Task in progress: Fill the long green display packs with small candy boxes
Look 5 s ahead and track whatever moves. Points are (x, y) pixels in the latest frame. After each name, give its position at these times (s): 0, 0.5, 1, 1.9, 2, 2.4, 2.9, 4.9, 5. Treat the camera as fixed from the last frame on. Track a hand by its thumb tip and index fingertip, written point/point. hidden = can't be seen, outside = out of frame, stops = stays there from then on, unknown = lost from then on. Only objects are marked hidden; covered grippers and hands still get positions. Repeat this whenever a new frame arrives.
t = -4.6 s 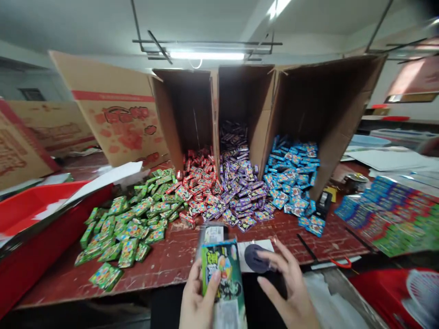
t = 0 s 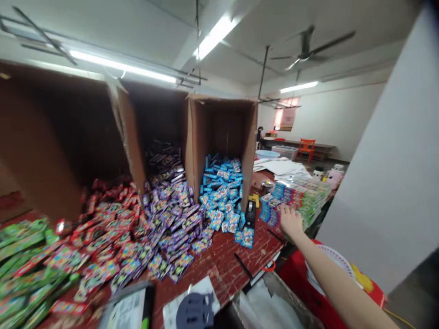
long green display pack: (283, 214) (282, 221) (281, 223) hidden hidden hidden hidden hidden hidden
long green display pack: (127, 310) (127, 310) (127, 310) outside outside hidden hidden hidden hidden
small blue candy box: (244, 239) (244, 239) (244, 239) (244, 239) (244, 239) (244, 239) (244, 239) (227, 262) (199, 282)
right hand: (286, 213)/(282, 205) (295, 220)/(288, 211) (288, 224)/(284, 217) outside outside outside outside (227, 257)/(224, 251) (196, 277)/(197, 252)

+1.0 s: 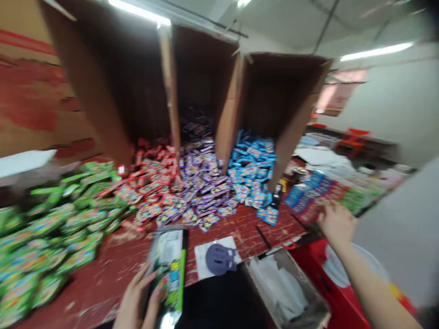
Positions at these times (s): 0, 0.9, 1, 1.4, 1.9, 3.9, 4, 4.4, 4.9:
long green display pack: (168, 270) (111, 319) outside outside outside hidden hidden outside outside
small blue candy box: (268, 217) (268, 217) (268, 217) (268, 217) (268, 217) (255, 228) (231, 236) (181, 265) (192, 259)
right hand: (321, 213)/(318, 205) (134, 271)/(146, 271) (136, 283)/(149, 279) (192, 274)/(199, 280) (198, 277)/(204, 269) (261, 224)/(255, 219) (236, 231)/(234, 213) (172, 272)/(169, 254) (180, 265)/(184, 253)

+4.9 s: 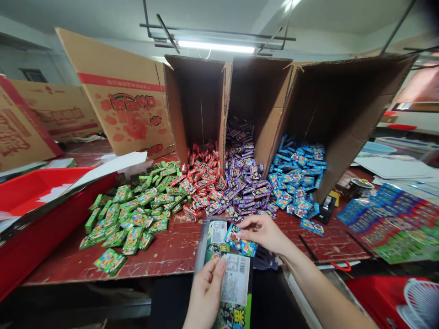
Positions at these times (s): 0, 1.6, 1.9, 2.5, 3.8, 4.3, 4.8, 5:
long green display pack: (233, 292) (220, 268) (233, 293) (233, 296) (206, 301) (204, 309) (199, 295) (189, 291)
small purple candy box: hidden (271, 215) (237, 233) hidden hidden hidden hidden hidden
small red candy box: hidden hidden hidden hidden (214, 219) (204, 249) (190, 264) hidden
left hand: (227, 262)/(235, 266) (210, 250)/(208, 246) (216, 259)/(217, 248) (219, 263)/(221, 253) (197, 265)/(197, 249) (197, 268)/(189, 260) (190, 269)/(187, 261) (182, 271)/(179, 265)
right hand: (238, 238)/(237, 232) (270, 220)/(270, 214) (240, 238)/(238, 226) (233, 264)/(232, 263) (219, 223)/(219, 226) (206, 248)/(202, 237) (195, 259)/(196, 262) (185, 264)/(189, 269)

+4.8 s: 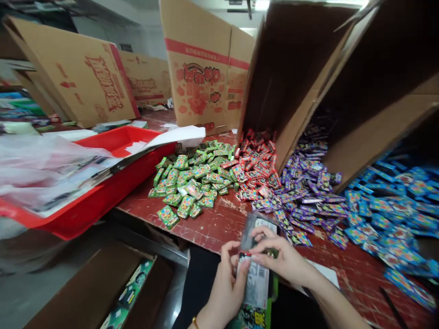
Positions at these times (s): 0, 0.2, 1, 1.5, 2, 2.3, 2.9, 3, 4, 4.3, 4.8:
long green display pack: (254, 292) (241, 280) (227, 270) (267, 306) (272, 320) (271, 322) (275, 317) (277, 320) (298, 326) (297, 328) (294, 328)
small green candy box: hidden hidden (211, 198) (267, 252) (271, 267) hidden hidden hidden hidden hidden hidden
left hand: (245, 260)/(238, 248) (235, 256)/(229, 247) (219, 251)/(211, 242) (259, 264)/(247, 245) (264, 272)/(260, 263) (259, 271)/(256, 263) (266, 260)/(260, 259) (266, 264)/(264, 266) (322, 297)/(322, 289) (321, 297)/(321, 287) (321, 296)/(318, 281)
right hand: (253, 253)/(250, 255) (239, 252)/(242, 258) (207, 200)/(202, 193) (274, 251)/(264, 241) (279, 270)/(268, 262) (286, 278)/(278, 263) (281, 265)/(275, 261) (281, 266)/(276, 264) (320, 248)/(316, 250) (310, 252)/(308, 227) (312, 252)/(309, 228)

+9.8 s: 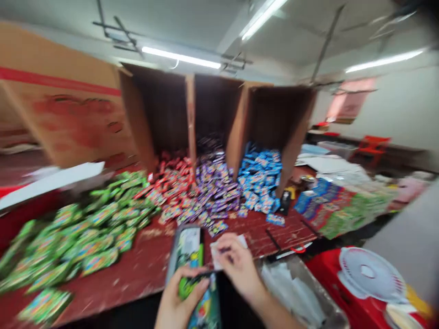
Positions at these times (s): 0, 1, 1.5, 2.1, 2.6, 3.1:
long green display pack: hidden (196, 321) (304, 200) hidden hidden hidden
long green display pack: (188, 252) (188, 252) (188, 252) (188, 252) (186, 264) (184, 295)
right hand: (211, 264)/(211, 256) (197, 265)/(193, 266) (312, 209)/(306, 198) (240, 223)/(237, 221) (174, 243)/(184, 232) (181, 263)/(182, 255)

